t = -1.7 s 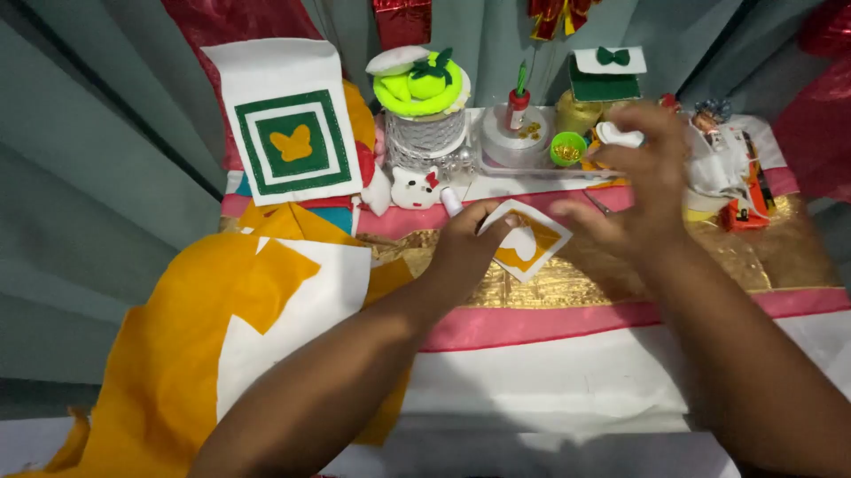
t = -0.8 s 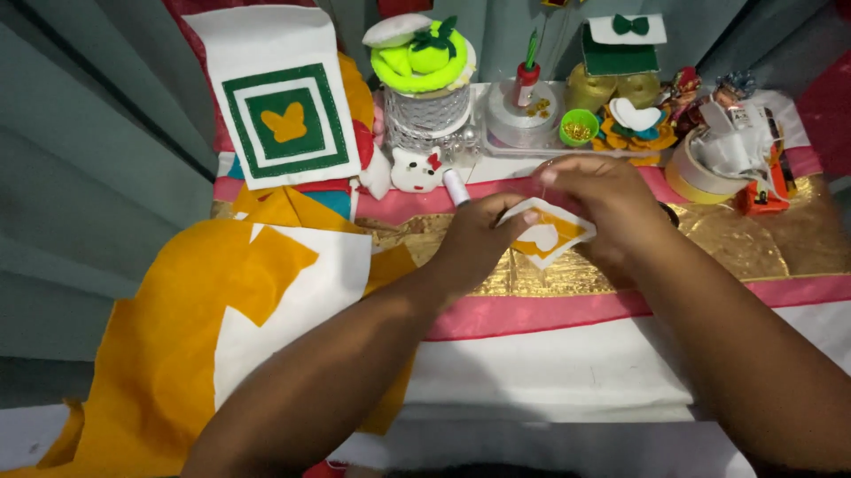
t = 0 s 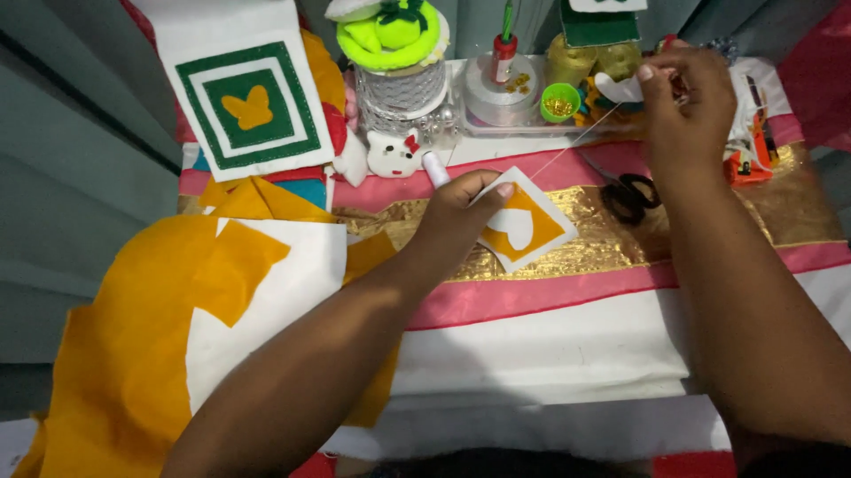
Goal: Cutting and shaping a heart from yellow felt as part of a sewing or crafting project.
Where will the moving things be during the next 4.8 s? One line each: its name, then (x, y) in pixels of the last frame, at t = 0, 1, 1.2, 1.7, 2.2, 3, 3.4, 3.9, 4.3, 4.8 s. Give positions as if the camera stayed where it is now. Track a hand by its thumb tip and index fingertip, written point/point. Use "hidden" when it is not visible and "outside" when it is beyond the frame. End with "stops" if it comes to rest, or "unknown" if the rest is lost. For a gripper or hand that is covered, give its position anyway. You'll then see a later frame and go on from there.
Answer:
white and yellow felt square with heart: (524, 220) (506, 219) (506, 223) (505, 229) (502, 212) stops
sewing needle with white thread: (636, 80) (521, 180) (525, 176) (533, 167) hidden hidden hidden hidden hidden hidden
left hand: (508, 187)/(510, 194) (491, 182)/(504, 183) (492, 185)/(509, 190) (499, 190)/(512, 197) (489, 179)/(499, 184) stops
right hand: (650, 71)/(649, 68) (526, 183)/(514, 189) (508, 210)/(497, 209) (542, 161)/(536, 151) (529, 193)/(508, 183) (525, 183)/(505, 180) stops

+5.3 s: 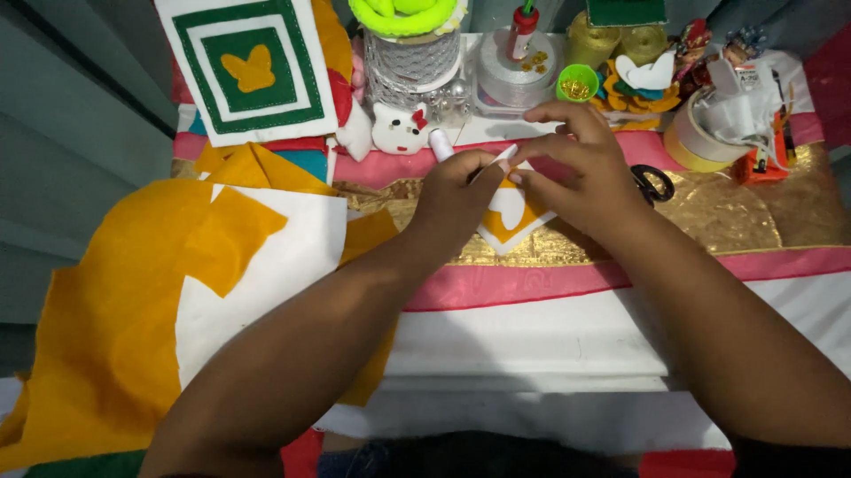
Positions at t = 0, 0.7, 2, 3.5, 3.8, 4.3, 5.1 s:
white and yellow felt square with heart: (511, 202) (514, 200) (502, 194) (505, 193) (505, 194) (504, 195) (530, 199)
sewing needle with white thread: (512, 165) (509, 173) (799, 87) (517, 165) (516, 165) hidden hidden
left hand: (502, 162)/(507, 170) (498, 168)/(508, 169) (493, 159)/(496, 173) (500, 155)/(508, 163) (507, 159)/(505, 164) (504, 160)/(510, 162) (523, 174)/(530, 172)
right hand: (515, 171)/(517, 157) (515, 173)/(519, 170) outside (531, 172)/(522, 166) (531, 178)/(521, 172) (510, 172)/(512, 156) (539, 156)/(533, 157)

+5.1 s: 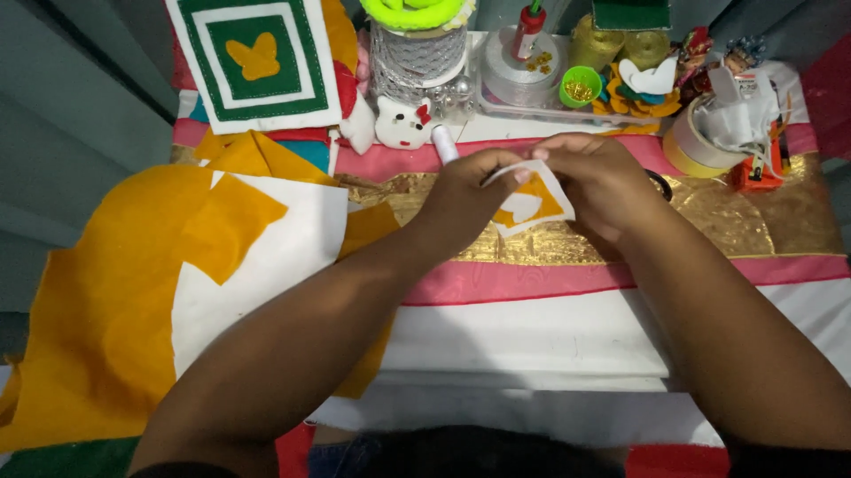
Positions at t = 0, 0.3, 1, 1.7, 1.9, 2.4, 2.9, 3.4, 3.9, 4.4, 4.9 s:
white and yellow felt square with heart: (528, 198) (528, 196) (525, 202) (496, 172) (508, 187) (520, 205) (522, 209) (513, 203) (514, 205) (515, 207) (527, 143)
sewing needle with white thread: hidden (620, 117) (538, 157) (572, 164) (590, 141) (680, 84) (716, 66) (680, 78) (643, 89) (606, 100) (601, 110)
left hand: (522, 173)/(528, 172) (519, 167)/(520, 176) (509, 162)/(520, 159) (471, 145)/(486, 135) (488, 144)/(493, 152) (513, 168)/(516, 176) (518, 174)/(517, 185) (503, 161)/(502, 177) (505, 157)/(510, 161) (509, 174)/(517, 165) (498, 169)/(526, 164)
right hand: (539, 155)/(532, 157) (673, 89)/(671, 79) (548, 161)/(535, 158) (585, 151)/(571, 164) (611, 114)/(597, 130) (783, 39)/(740, 43) (816, 33)/(773, 38) (584, 122)/(572, 125) (522, 165)/(517, 159) (623, 88)/(605, 105) (626, 108)/(603, 117)

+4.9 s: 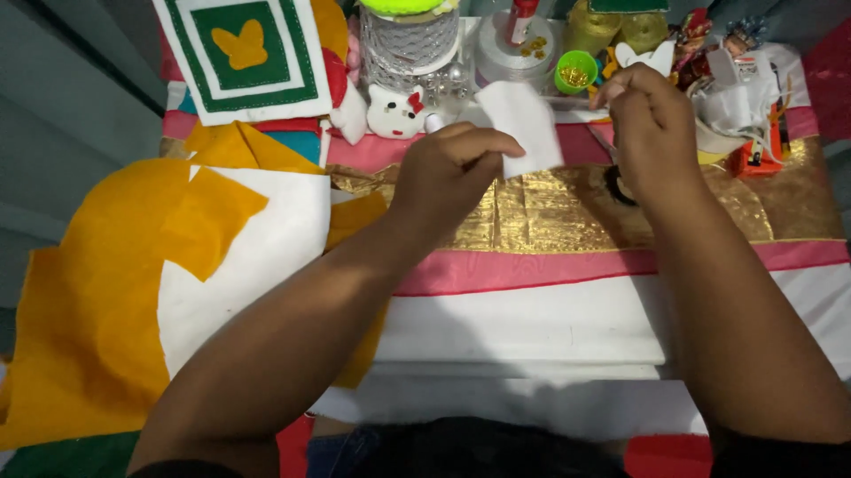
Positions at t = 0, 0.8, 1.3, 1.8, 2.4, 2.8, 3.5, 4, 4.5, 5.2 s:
white and yellow felt square with heart: (520, 130) (488, 126) (501, 138) (501, 136) (502, 134) (502, 133) (499, 136) (495, 133) (489, 142) (499, 158)
sewing needle with white thread: (596, 96) (511, 157) (510, 156) (508, 159) (509, 153) (509, 151) (506, 149) hidden hidden (586, 129)
left hand: (491, 157)/(519, 152) (492, 149)/(498, 126) (495, 140)/(496, 117) (500, 145)/(497, 122) (500, 144)/(499, 123) (501, 144)/(501, 123) (496, 146)/(498, 120) (498, 150)/(483, 93) (513, 160)/(489, 93) (494, 169)/(518, 144)
right hand: (621, 92)/(598, 102) (522, 158)/(514, 151) (517, 153)/(517, 155) (520, 160)/(525, 169) (517, 160)/(524, 171) (516, 160)/(518, 168) (505, 169)/(508, 161) (508, 184)/(510, 125) (512, 160)/(513, 140) (620, 75)/(624, 75)

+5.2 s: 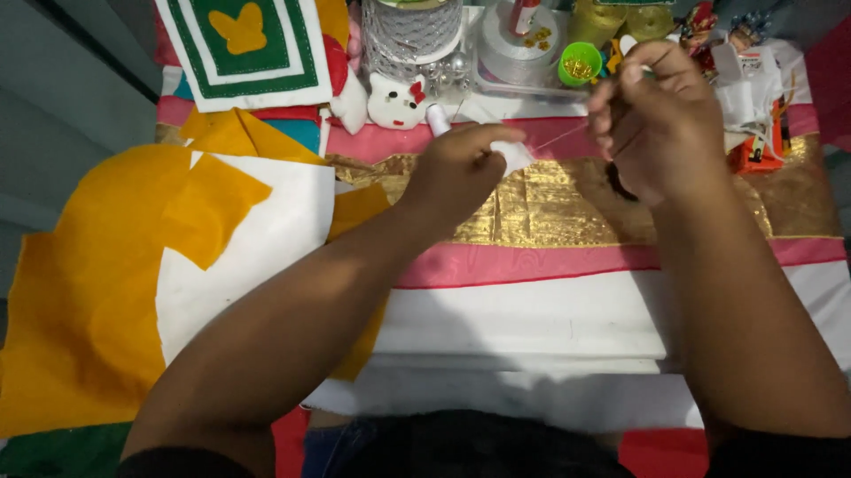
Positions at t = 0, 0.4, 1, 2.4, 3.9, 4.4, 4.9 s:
white and yellow felt square with heart: (503, 149) (504, 141) (490, 146) (510, 178) (457, 115) (450, 95) (462, 101)
sewing needle with white thread: (592, 121) hidden hidden hidden (563, 175) (580, 197) hidden
left hand: (498, 160)/(523, 135) (497, 150)/(503, 120) (490, 152)/(503, 138) (491, 174)/(540, 99) (435, 123)/(454, 82) (430, 107)/(436, 69) (458, 107)/(456, 81)
right hand: (628, 66)/(632, 66) (537, 147)/(520, 120) (517, 184)/(519, 167) (520, 165)/(518, 124) (574, 184)/(574, 198) (584, 203)/(592, 217) (639, 138)/(630, 149)

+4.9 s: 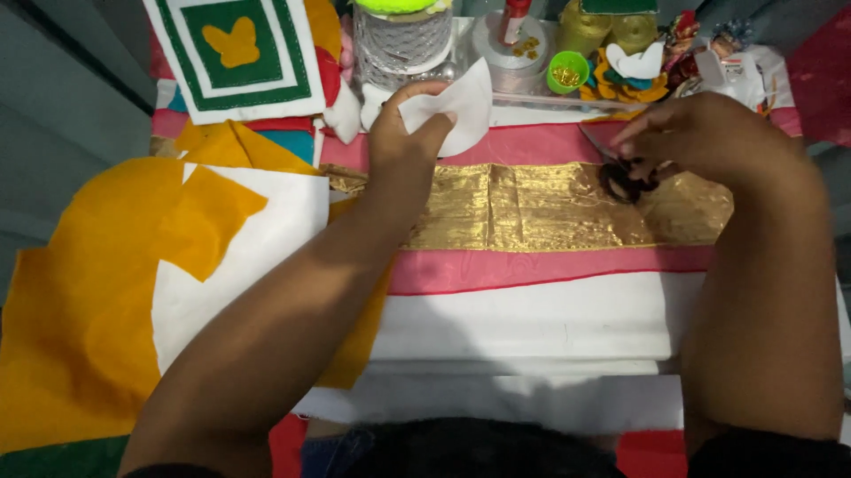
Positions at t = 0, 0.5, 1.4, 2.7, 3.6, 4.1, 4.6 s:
white and yellow felt square with heart: (452, 112) (462, 127) (476, 144) (479, 133) (515, 146) (535, 133) (518, 158)
small black-handled scissors: (620, 169) (609, 154) (570, 152) (576, 153) (572, 179) stops
left hand: (449, 117)/(446, 92) (459, 122)/(452, 96) (468, 139)/(465, 112) (476, 127)/(469, 106) (458, 165)/(517, 150) (474, 127)/(485, 90) (485, 121)/(489, 116)
right hand: (626, 145)/(618, 155) (625, 174)/(624, 172) (586, 171)/(562, 143) (594, 157)/(574, 144) (592, 113)/(583, 98) (548, 132)/(555, 134) (531, 156)/(531, 144)

